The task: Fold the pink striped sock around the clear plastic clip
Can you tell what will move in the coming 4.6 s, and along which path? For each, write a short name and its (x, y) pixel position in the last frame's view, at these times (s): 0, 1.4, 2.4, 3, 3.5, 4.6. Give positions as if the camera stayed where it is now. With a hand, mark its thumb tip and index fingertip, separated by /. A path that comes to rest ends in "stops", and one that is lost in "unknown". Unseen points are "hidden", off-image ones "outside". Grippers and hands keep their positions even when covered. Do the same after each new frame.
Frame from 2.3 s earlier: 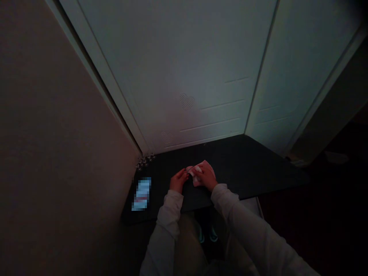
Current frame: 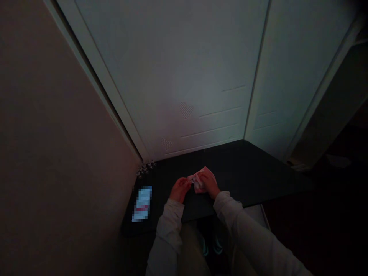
left hand: (188, 183)/(185, 180) (188, 180)/(186, 179) (186, 177)/(184, 176) (186, 178)/(188, 180) (190, 181)/(187, 177) (195, 185)/(194, 182)

